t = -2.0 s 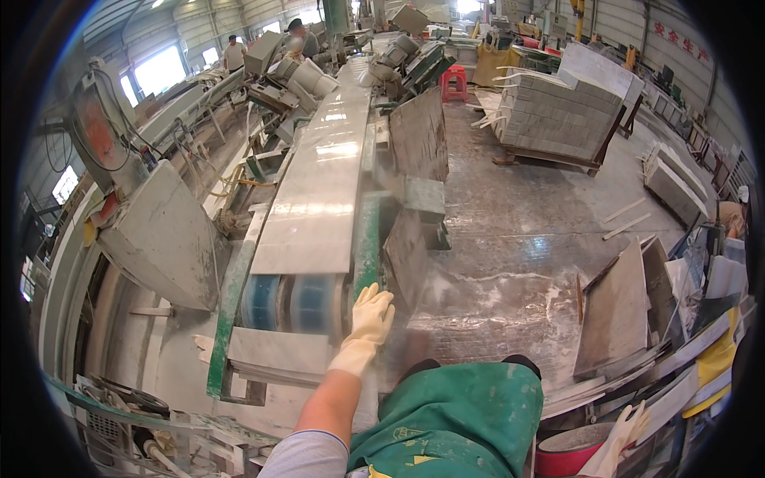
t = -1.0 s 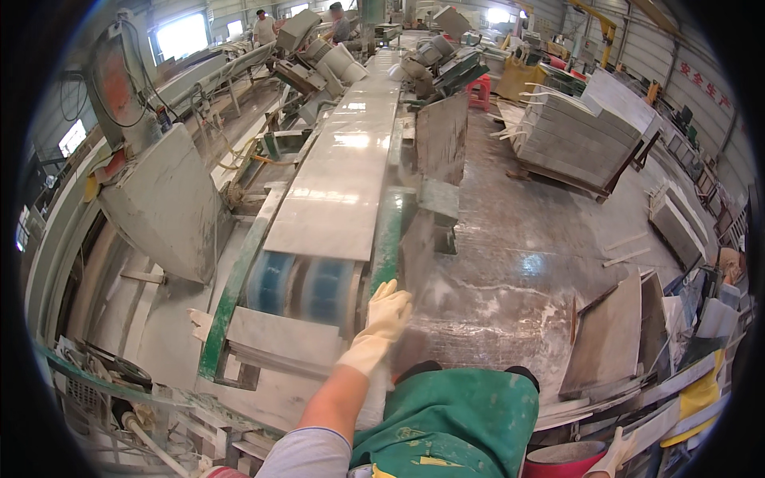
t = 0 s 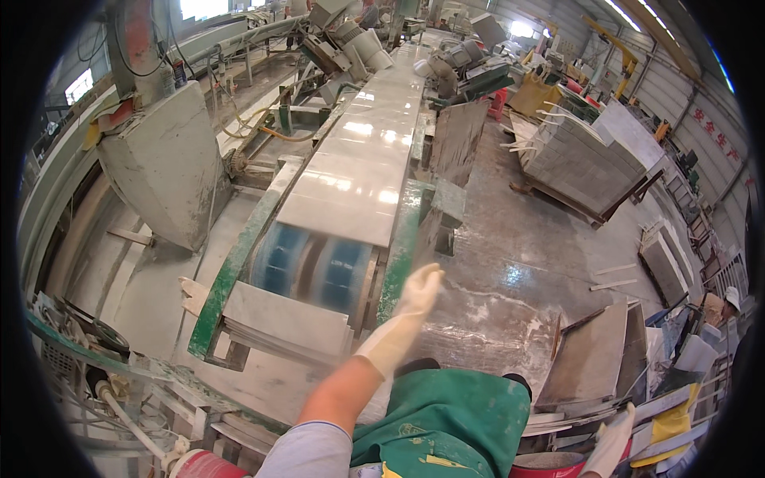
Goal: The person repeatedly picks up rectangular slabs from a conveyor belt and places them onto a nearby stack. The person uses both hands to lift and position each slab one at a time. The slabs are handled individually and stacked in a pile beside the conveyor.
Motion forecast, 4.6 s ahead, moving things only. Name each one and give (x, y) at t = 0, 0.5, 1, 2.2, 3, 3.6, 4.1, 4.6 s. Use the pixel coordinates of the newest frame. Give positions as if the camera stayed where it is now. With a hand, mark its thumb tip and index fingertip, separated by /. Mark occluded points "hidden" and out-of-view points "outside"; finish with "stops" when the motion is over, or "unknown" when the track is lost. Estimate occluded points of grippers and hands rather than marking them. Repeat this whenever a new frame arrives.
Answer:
white rectangular marble slab: (619, 435) (429, 266) (321, 254) (325, 245) (344, 231) stops
left hand: (436, 273)/(436, 267) (432, 274)/(429, 269) (320, 260)/(315, 255) (321, 250)/(322, 269) (397, 295)/(400, 273) (387, 294)/(392, 274) stops
right hand: (629, 404)/(622, 401) (459, 329)/(455, 275) (500, 308)/(506, 278) (569, 384)/(577, 374) (605, 441)/(610, 442) (612, 448)/(619, 448) (607, 450)/(614, 453) (606, 449)/(613, 452)

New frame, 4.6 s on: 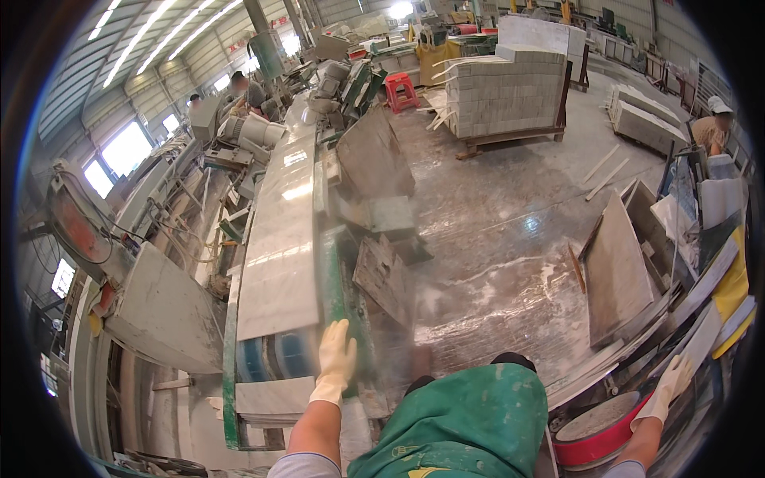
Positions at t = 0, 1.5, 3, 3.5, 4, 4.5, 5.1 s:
white rectangular marble slab: (696, 349) (696, 349) (696, 349) (688, 360) (689, 359) (683, 384) (395, 282)
left hand: (352, 339)/(346, 322) (355, 339)/(347, 320) (359, 338)/(350, 320) (360, 339)/(352, 320) (363, 338)/(354, 321) (350, 320)/(346, 310) (383, 300)/(393, 291)
right hand: (678, 357)/(688, 355) (670, 365)/(682, 360) (658, 377)/(673, 370) (662, 373)/(676, 369) (661, 376)/(679, 369) (683, 360)/(696, 344) (455, 324)/(443, 279)

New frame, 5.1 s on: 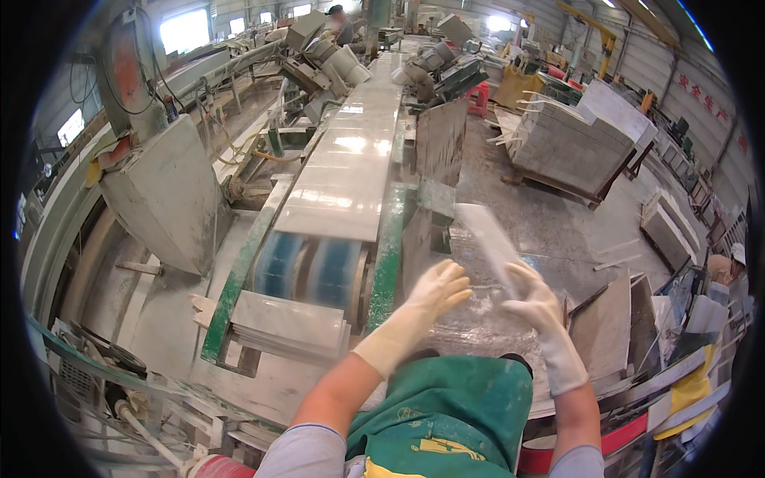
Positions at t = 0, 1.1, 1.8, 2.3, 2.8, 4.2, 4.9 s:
white rectangular marble slab: (493, 249) (321, 244) (324, 242) (336, 231) stops
left hand: (451, 263)/(456, 260) (317, 253)/(310, 247) (317, 253)/(322, 262) (321, 263)/(310, 266) (391, 287)/(392, 264) (392, 290)/(394, 268) (394, 290)/(396, 269)
right hand: (507, 306)/(510, 266) (575, 336)/(587, 317) (565, 343)/(576, 326) (602, 377)/(615, 365) (625, 419)/(631, 421) (628, 424)/(636, 427) (625, 425)/(634, 428)

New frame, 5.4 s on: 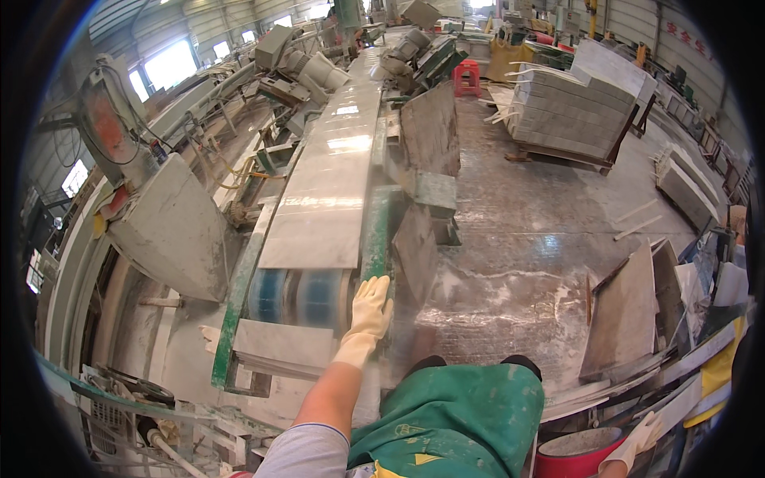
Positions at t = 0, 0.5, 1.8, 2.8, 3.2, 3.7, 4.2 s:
white rectangular marble slab: (674, 409) (674, 409) (665, 418) (320, 269) (303, 276) (307, 268) (309, 268)
left hand: (389, 301)/(386, 278) (389, 300)/(388, 277) (392, 301)/(387, 279) (323, 281)/(323, 273) (301, 284)/(296, 279) (308, 279)/(301, 273) (311, 279)/(310, 290)
right hand: (651, 414)/(661, 416) (648, 416)/(659, 418) (629, 432)/(652, 431) (373, 308)/(353, 268) (498, 286)/(502, 255) (611, 355)/(622, 344) (597, 363)/(606, 350)

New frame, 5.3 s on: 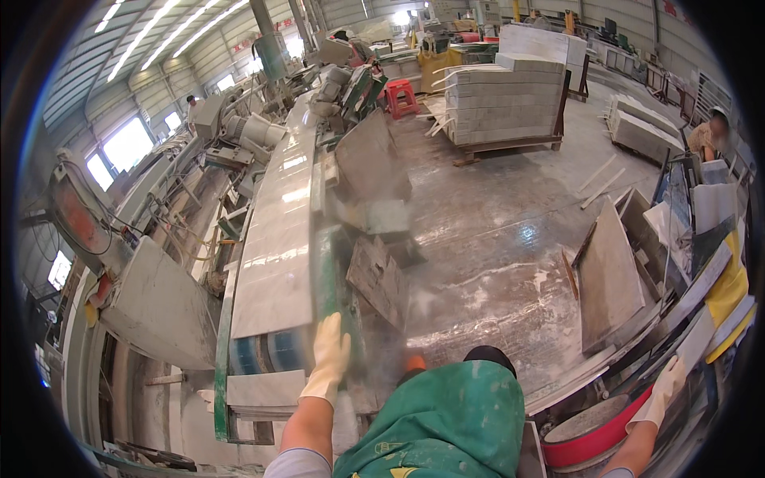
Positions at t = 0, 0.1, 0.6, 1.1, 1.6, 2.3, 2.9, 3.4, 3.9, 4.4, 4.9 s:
white rectangular marble slab: (692, 347) (692, 347) (692, 347) (692, 347) (692, 347) (692, 347) (692, 347) (692, 347) (692, 347) (692, 347) (681, 357)
right hand: (676, 357)/(683, 353) (679, 356)/(686, 353) (678, 356)/(690, 350) (673, 359)/(684, 355) (670, 362)/(681, 355) (668, 364)/(679, 358) (664, 368)/(676, 361) (661, 372)/(673, 365) (656, 376)/(669, 368) (651, 380)/(666, 371) (656, 371)/(677, 371)

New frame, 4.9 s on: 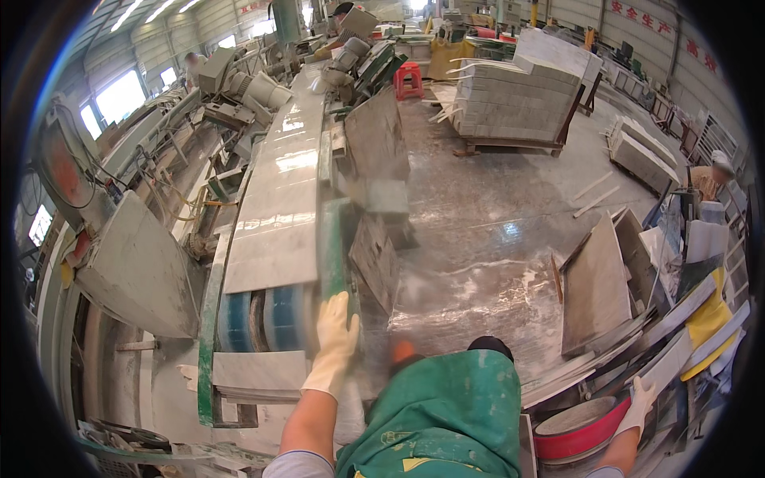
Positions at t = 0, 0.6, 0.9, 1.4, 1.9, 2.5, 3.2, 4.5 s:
white rectangular marble slab: (663, 368) (663, 372) (663, 371) (636, 298) (296, 293) (271, 297) (273, 290) (270, 285)
left hand: (355, 316)/(345, 294) (360, 316)/(349, 295) (358, 313)/(348, 294) (394, 282)/(402, 279) (308, 304)/(303, 296) (275, 305)/(268, 300) (276, 296)/(266, 295) (271, 295)/(266, 293)
right hand: (635, 380)/(653, 383) (631, 386)/(650, 390) (627, 389)/(647, 384) (626, 305)/(633, 294) (359, 325)/(330, 302) (514, 286)/(516, 260) (552, 316)/(557, 294) (630, 352)/(640, 339)

